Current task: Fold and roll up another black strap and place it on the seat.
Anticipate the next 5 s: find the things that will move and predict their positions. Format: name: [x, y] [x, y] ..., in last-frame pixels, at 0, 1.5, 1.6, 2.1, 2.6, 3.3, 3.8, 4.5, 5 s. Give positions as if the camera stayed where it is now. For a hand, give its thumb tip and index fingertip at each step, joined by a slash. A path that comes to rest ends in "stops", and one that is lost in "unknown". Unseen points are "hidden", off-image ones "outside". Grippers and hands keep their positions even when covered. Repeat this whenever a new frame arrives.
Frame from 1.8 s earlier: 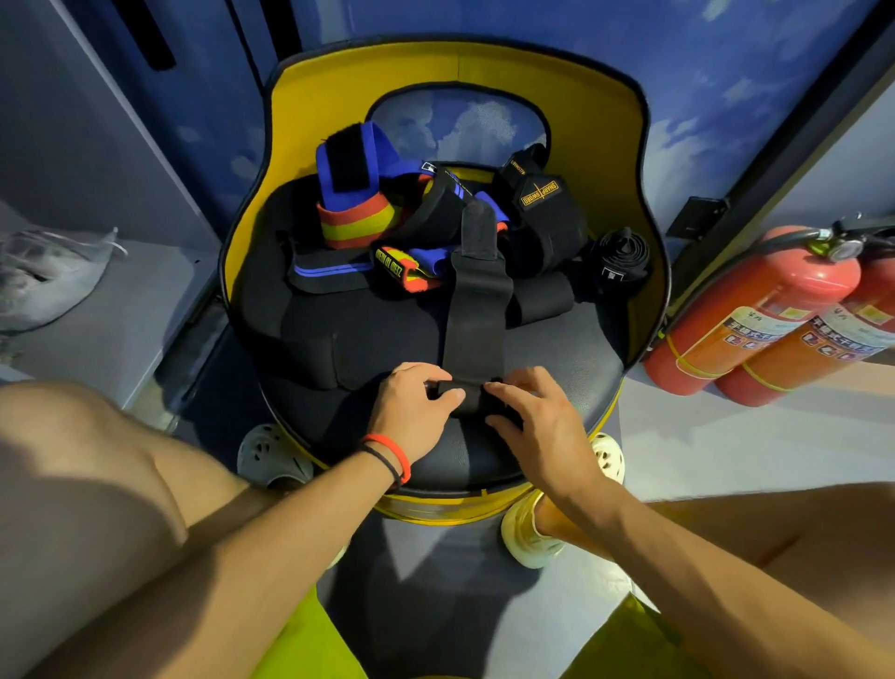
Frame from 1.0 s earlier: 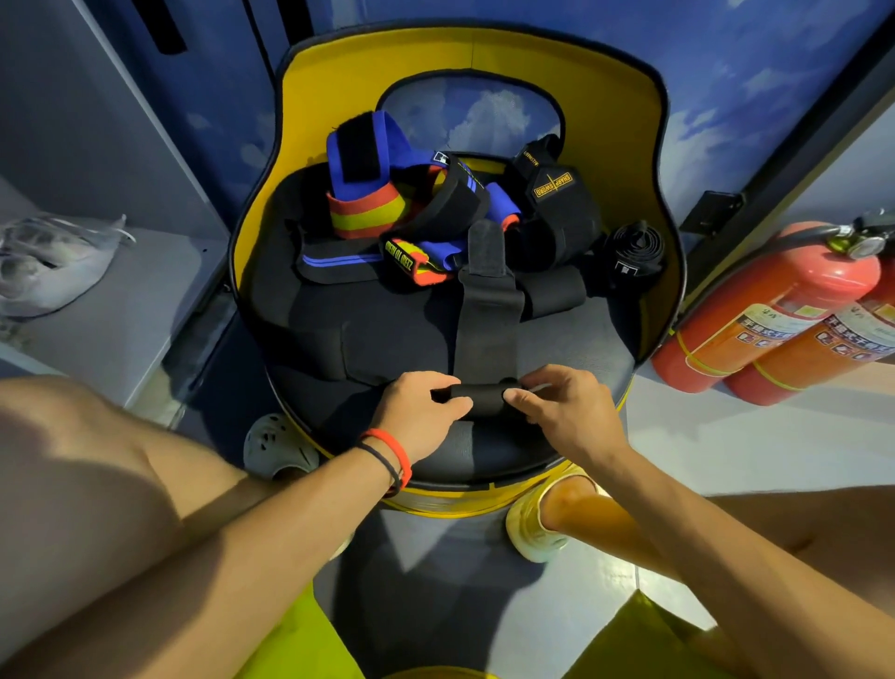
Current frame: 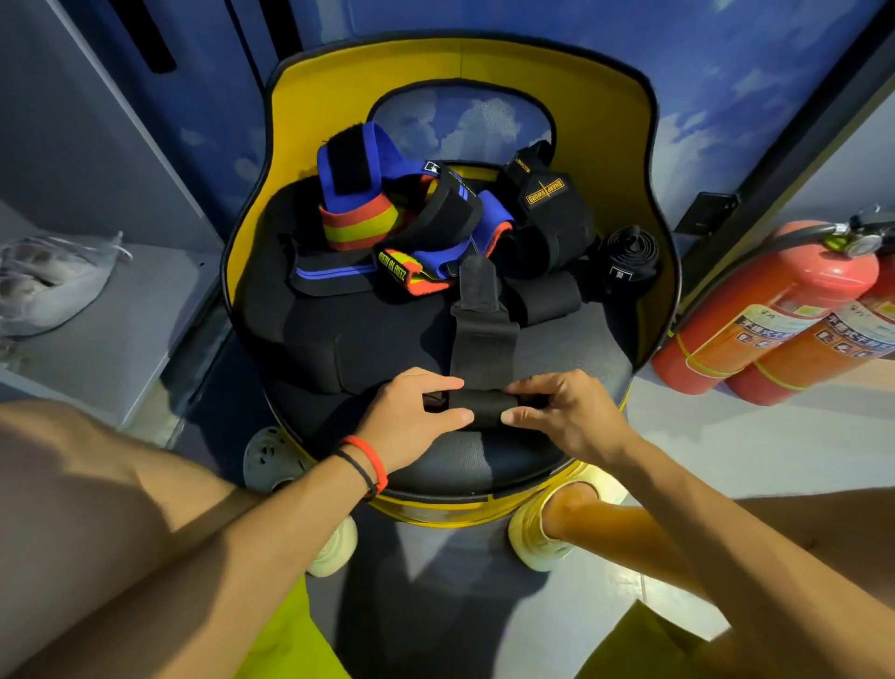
black wrist strap with yellow lettering: [482, 375] [470, 383] [469, 382] [475, 381] [466, 375] [473, 411] [470, 400] [465, 412] [467, 391]
left hand: [467, 412]/[464, 381] [451, 327]/[447, 315] [450, 328]/[441, 319] [457, 393]/[453, 388] [459, 383]/[446, 386] [459, 405]/[438, 430] [454, 377]/[422, 384] [461, 390]/[405, 418] [460, 351]/[446, 363]
right hand: [505, 415]/[504, 391] [484, 439]/[471, 397] [485, 437]/[471, 398] [482, 415]/[494, 392] [489, 433]/[488, 375] [494, 429]/[494, 426] [487, 441]/[501, 403] [477, 398]/[500, 414] [474, 419]/[486, 368]

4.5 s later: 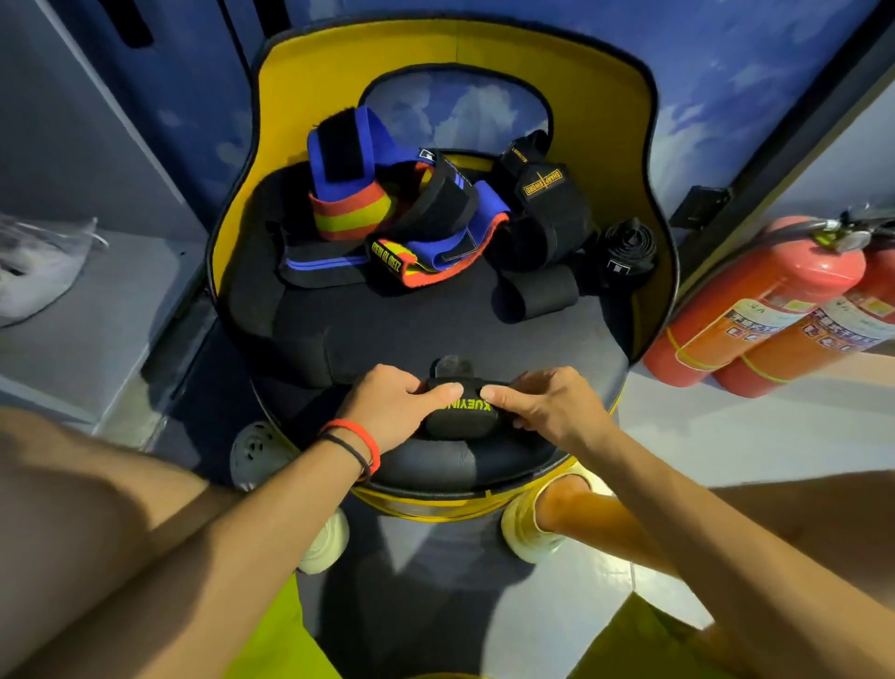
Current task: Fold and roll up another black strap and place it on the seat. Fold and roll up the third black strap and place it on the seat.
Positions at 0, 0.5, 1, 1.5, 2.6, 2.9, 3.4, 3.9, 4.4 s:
black wrist strap with yellow lettering: [463, 407] [463, 385] [454, 365] [455, 355] [543, 349] [604, 317] [628, 304] [628, 307] [630, 294]
left hand: [459, 385]/[402, 414] [457, 345]/[443, 357] [465, 367]/[444, 342] [467, 354]/[436, 333] [554, 360]/[535, 327] [580, 350]/[586, 302] [595, 352]/[631, 311] [598, 350]/[617, 303] [521, 300]/[531, 263]
right hand: [476, 394]/[497, 409] [471, 414]/[483, 362] [469, 374]/[482, 340] [477, 393]/[483, 344] [515, 385]/[546, 344] [589, 346]/[614, 296] [634, 306]/[645, 278] [643, 306]/[642, 282] [565, 296]/[567, 258]

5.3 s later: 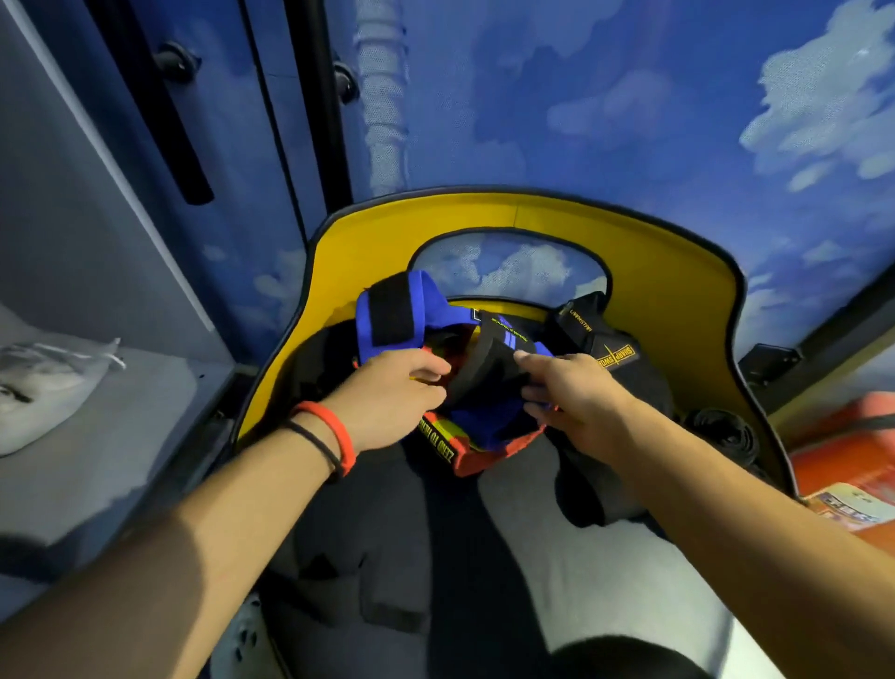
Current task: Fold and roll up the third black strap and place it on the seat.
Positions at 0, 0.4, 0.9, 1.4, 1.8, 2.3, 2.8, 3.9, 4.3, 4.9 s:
black strap with blue stripes: [485, 367] [474, 376] [461, 393] [460, 489] [500, 573] [539, 603] [533, 595] [464, 553] [530, 613] [530, 613]
black strap with gold logo: [615, 385] [615, 385] [615, 385] [615, 385] [615, 385] [615, 385] [615, 385] [610, 430] [588, 471] [529, 542]
red and yellow striped strap: [461, 445] [461, 445] [461, 445] [461, 445] [461, 445] [461, 445] [461, 445] [440, 360] [477, 363] [478, 368]
left hand: [439, 390]/[451, 365] [460, 372]/[439, 356] [443, 393]/[462, 343] [404, 427]/[422, 421] [346, 447]/[369, 439] [402, 478]/[419, 460] [500, 521]/[550, 439] [416, 422]/[426, 407] [469, 425]/[459, 402] [566, 510]/[533, 448]
right hand: [515, 351]/[520, 368] [491, 391]/[478, 393] [489, 423]/[478, 430] [504, 484]/[505, 504] [561, 556]/[559, 570] [586, 584]/[601, 607] [591, 551]/[627, 558] [612, 477]/[615, 507] [626, 507]/[549, 513] [613, 521]/[593, 472]

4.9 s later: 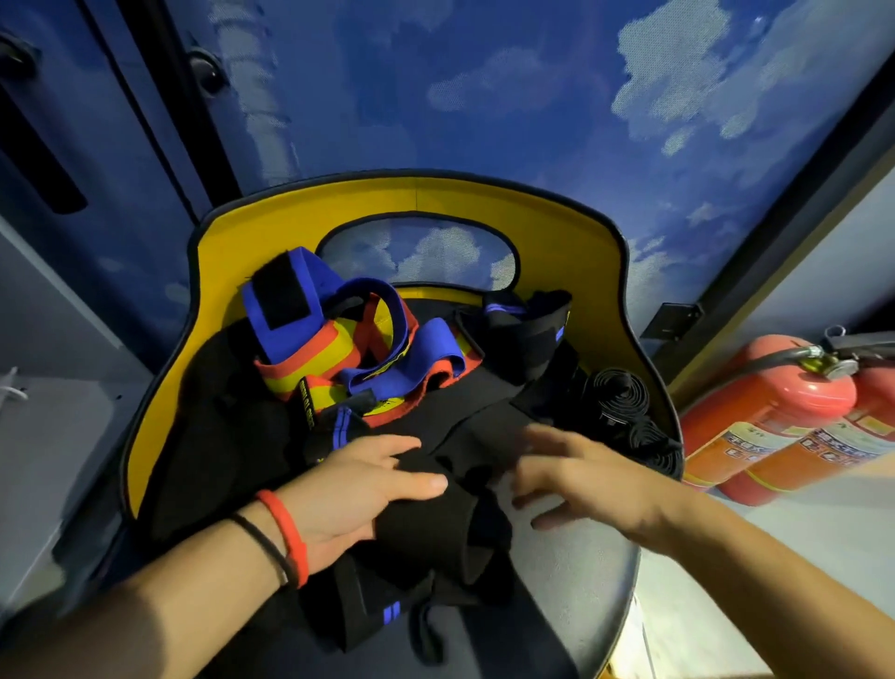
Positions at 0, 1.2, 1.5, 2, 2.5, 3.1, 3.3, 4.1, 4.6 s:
black strap with gold logo: [441, 518] [441, 457] [446, 480] [431, 464] [411, 425] [401, 420] [403, 423] [425, 429] [457, 453]
black strap with gold logo: [203, 441] [203, 441] [203, 441] [203, 441] [203, 441] [165, 447] [169, 451] [257, 374] [303, 375]
blue strap with black velcro: [305, 301] [305, 301] [305, 301] [305, 301] [305, 301] [305, 301] [305, 301] [330, 296] [368, 299]
left hand: [458, 483]/[436, 428] [420, 438]/[430, 402] [428, 436]/[447, 403] [412, 417]/[427, 382] [351, 356]/[359, 328] [249, 393]/[238, 363] [237, 410]/[219, 384] [353, 424]/[355, 422] [384, 433]/[400, 434]
right hand: [503, 487]/[490, 443] [454, 492]/[462, 471] [477, 422]/[482, 411] [456, 338]/[439, 356] [413, 390]/[425, 377] [399, 389]/[404, 371] [401, 387]/[407, 371] [387, 334]/[398, 363] [403, 385]/[414, 408]

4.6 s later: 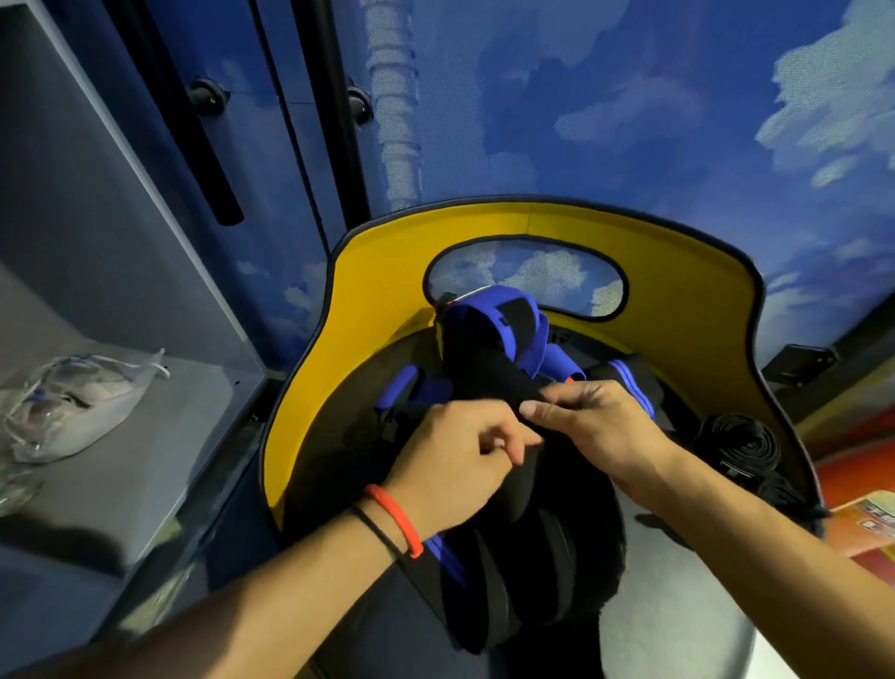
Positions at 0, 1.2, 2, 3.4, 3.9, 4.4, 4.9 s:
black strap with blue stripes: [461, 581] [461, 581] [461, 581] [461, 581] [461, 581] [490, 561] [457, 545]
black strap with gold logo: [566, 483] [595, 490] [619, 395] [542, 377] [609, 405] [657, 431] [652, 433]
black strap with gold logo: [503, 406] [536, 389] [520, 391] [547, 388] [617, 409] [663, 434] [663, 434]
blue strap with black velcro: [503, 325] [594, 329] [594, 329] [594, 329] [594, 329] [594, 329] [488, 315]
red and yellow striped strap: [472, 381] [472, 381] [472, 381] [472, 381] [472, 381] [472, 381] [506, 363]
left hand: [499, 454]/[522, 458] [478, 318]/[467, 302] [511, 347]/[527, 276] [531, 361]/[502, 300] [545, 334]/[562, 325] [540, 548]/[605, 452] [495, 514]/[527, 417]
right hand: [519, 408]/[528, 432] [598, 447]/[586, 464] [625, 354]/[630, 303] [528, 387]/[563, 371] [627, 366]/[626, 385] [656, 400]/[677, 432] [657, 406]/[677, 434]

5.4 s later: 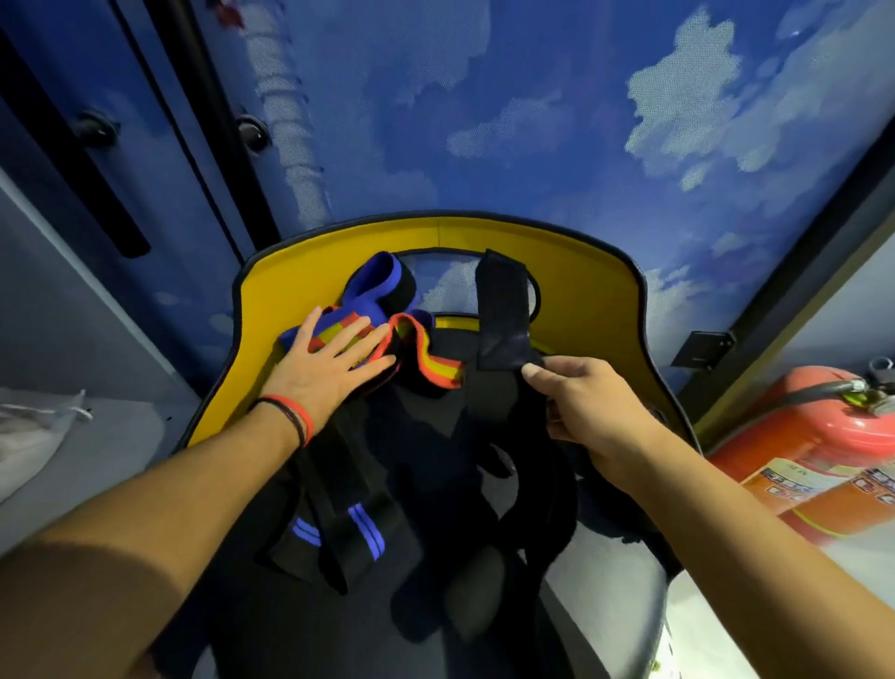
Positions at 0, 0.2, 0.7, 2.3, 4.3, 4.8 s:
black strap with blue stripes: [338, 511] [338, 526] [322, 437] stops
black strap with gold logo: [515, 413] [494, 411] [468, 412] [418, 405] [450, 460] [466, 460]
black strap with gold logo: [509, 416] [488, 414] [463, 415] [413, 408] [447, 463] [463, 463]
blue strap with black velcro: [368, 297] [375, 308] [363, 326] stops
red and yellow striped strap: [392, 343] [386, 362] [368, 364] stops
left hand: [326, 380]/[399, 347] [372, 412]/[394, 382] [435, 362]/[412, 341] [344, 292]/[348, 305] unknown
right hand: [522, 368]/[510, 379] [508, 360]/[487, 374] [481, 354]/[457, 373] [504, 543]/[476, 478] [465, 413]/[476, 439] [482, 436]/[494, 476]

